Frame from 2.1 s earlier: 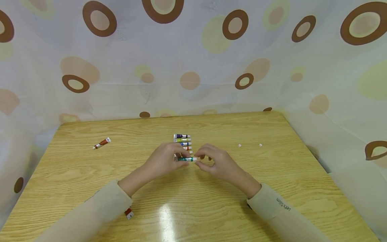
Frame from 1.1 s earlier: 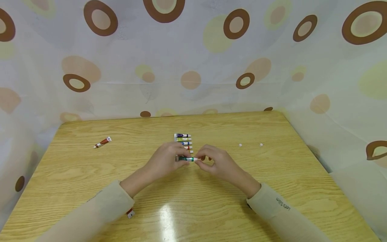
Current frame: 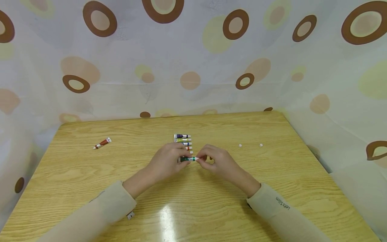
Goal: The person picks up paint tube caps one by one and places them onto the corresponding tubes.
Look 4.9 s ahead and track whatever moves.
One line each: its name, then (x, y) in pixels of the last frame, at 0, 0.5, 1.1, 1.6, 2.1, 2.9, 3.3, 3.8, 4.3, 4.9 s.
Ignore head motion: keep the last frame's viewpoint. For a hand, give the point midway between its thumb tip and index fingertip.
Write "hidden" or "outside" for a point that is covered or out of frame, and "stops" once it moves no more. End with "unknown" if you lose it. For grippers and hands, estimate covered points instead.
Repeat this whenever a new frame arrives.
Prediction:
left hand: (195, 160) (194, 160) (193, 159) (193, 159) (193, 159) (192, 159) (192, 158) (192, 157) (192, 157) (181, 158)
right hand: (202, 159) (206, 156) (217, 151) (229, 146) (239, 143) (241, 146) (241, 147) (241, 148) (239, 144) (236, 143)

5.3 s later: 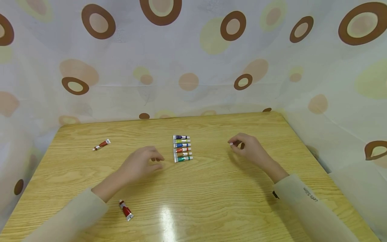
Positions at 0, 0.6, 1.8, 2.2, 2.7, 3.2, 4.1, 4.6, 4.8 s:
dark red paint tube: (126, 211) (126, 211) (126, 211) (125, 212) (131, 201) (143, 180) (163, 179) stops
small white tube cap: (231, 144) (226, 145) (224, 151) stops
left hand: (169, 163) (153, 181) (138, 209) (136, 212) (141, 202) (153, 182) (166, 178) stops
right hand: (233, 144) (228, 145) (225, 151) stops

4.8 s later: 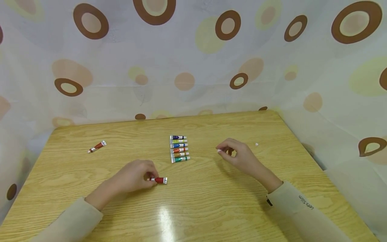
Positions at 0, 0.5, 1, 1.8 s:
dark red paint tube: (158, 180) (159, 169) (157, 161) (162, 157)
left hand: (163, 180) (162, 169) (164, 161) (169, 157)

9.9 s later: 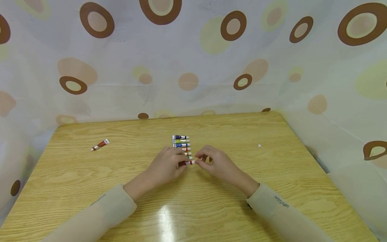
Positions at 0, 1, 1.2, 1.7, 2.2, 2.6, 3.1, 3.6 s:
small white tube cap: (259, 145) (259, 145) hidden hidden hidden (259, 146) (256, 148) (250, 145)
left hand: (193, 163) (191, 164) (191, 164) (192, 164) (191, 164) (191, 164) (185, 158) (166, 150)
right hand: (200, 159) (230, 142) (237, 141) (255, 138) (260, 143) (259, 147) (255, 147) (251, 144)

